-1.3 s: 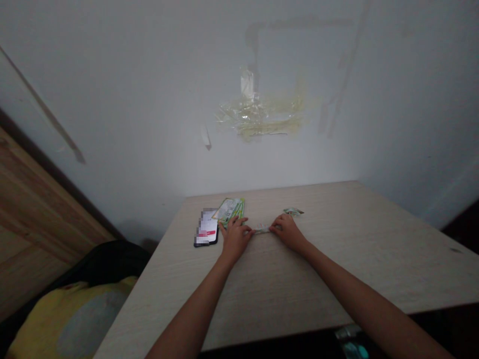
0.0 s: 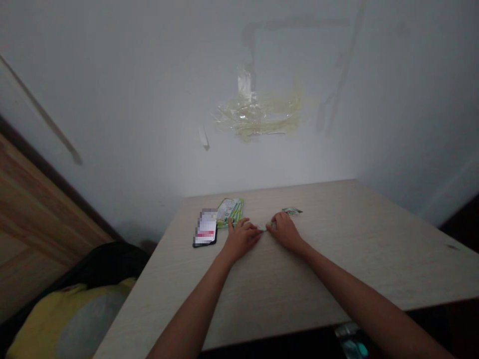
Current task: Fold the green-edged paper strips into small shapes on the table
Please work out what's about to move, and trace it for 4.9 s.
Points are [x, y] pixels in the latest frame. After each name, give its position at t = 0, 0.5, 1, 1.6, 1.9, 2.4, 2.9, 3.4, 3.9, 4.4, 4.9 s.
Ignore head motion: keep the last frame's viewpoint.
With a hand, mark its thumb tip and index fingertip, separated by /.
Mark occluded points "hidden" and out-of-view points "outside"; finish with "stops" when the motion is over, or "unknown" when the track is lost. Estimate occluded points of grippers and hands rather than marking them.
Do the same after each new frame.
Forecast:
right hand: [269, 225]/[272, 222] [269, 230]/[261, 226] [269, 231]/[261, 225] [270, 231]/[262, 227] [269, 231]/[262, 227] [271, 232]/[265, 229] [270, 231]/[266, 230] [272, 226]/[268, 226] [271, 229]/[266, 229] [271, 224]/[267, 223] [272, 222]/[268, 220]

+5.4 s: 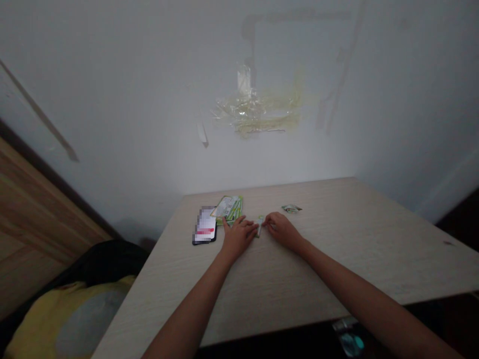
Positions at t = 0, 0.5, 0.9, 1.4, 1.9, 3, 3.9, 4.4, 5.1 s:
right hand: [270, 225]/[265, 225] [268, 230]/[264, 230] [269, 233]/[264, 233] [269, 237]/[263, 238] [272, 230]/[266, 225] [270, 231]/[265, 230] [270, 230]/[266, 229] [269, 230]/[265, 231] [270, 234]/[264, 235]

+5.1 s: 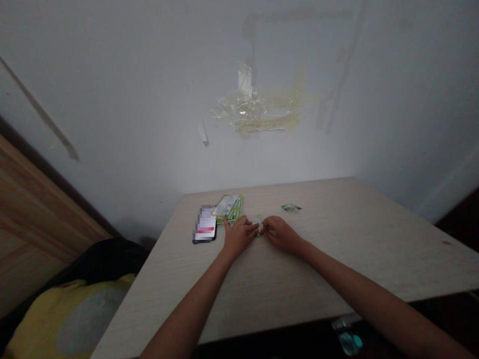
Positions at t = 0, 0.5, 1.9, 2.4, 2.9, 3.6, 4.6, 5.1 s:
right hand: [269, 233]/[264, 234] [269, 237]/[264, 238] [268, 226]/[265, 225] [269, 221]/[265, 220] [267, 218]/[264, 217] [268, 224]/[264, 223] [265, 217]/[265, 216] [266, 218]/[263, 216]

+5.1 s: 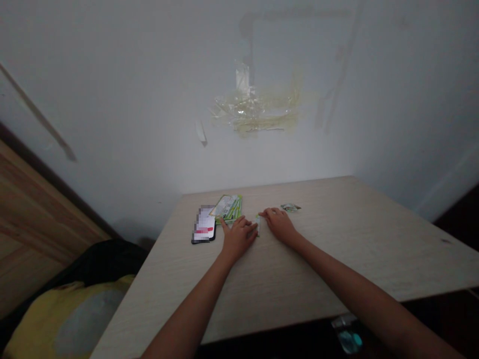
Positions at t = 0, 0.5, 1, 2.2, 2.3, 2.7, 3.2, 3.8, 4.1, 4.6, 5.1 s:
right hand: [266, 217]/[263, 215] [265, 223]/[264, 223] [266, 225]/[265, 223] [265, 219]/[261, 215] [266, 218]/[263, 216] [266, 221]/[263, 220] [267, 224]/[263, 225] [267, 230]/[265, 230] [268, 233]/[265, 234] [270, 236]/[266, 237] [270, 232]/[265, 231]

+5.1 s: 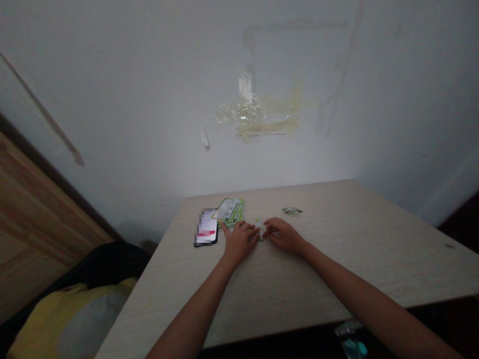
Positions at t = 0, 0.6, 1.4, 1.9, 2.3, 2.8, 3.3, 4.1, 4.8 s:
right hand: [272, 236]/[266, 235] [269, 227]/[266, 226] [266, 223]/[262, 220] [269, 224]/[265, 224] [268, 227]/[265, 227] [268, 231]/[265, 231] [269, 236]/[265, 236] [270, 240]/[266, 239] [266, 238]/[261, 217]

